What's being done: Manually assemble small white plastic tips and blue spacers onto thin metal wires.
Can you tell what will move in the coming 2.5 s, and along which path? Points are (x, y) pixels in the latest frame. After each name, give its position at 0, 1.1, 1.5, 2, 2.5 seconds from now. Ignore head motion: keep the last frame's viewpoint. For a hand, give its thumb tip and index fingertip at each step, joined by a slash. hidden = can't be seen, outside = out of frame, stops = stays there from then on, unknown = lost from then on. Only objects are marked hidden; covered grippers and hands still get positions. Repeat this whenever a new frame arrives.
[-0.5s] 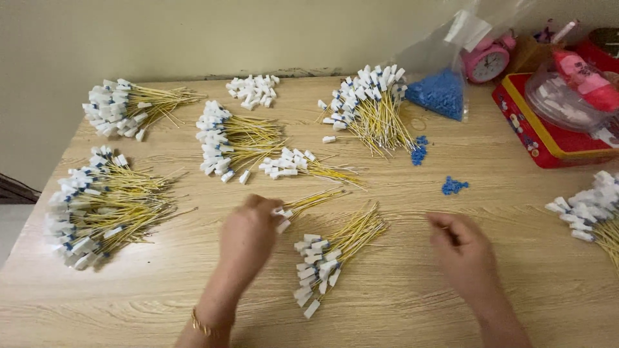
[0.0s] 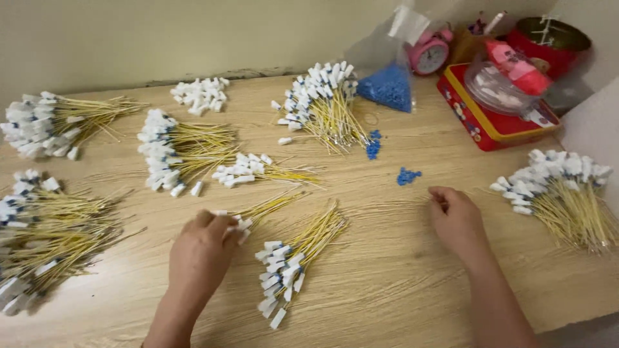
yellow wire pair with white plastic tip: hidden (290, 212) (313, 215) (306, 221) (304, 225)
left hand: (235, 232)/(230, 223) (277, 247)/(282, 232) (295, 245)/(305, 233) (295, 249)/(303, 235) (290, 252)/(294, 239)
right hand: (430, 201)/(432, 189) (411, 195)/(415, 194) (312, 239)/(311, 233) (303, 244)/(297, 233) (306, 261)/(290, 242)

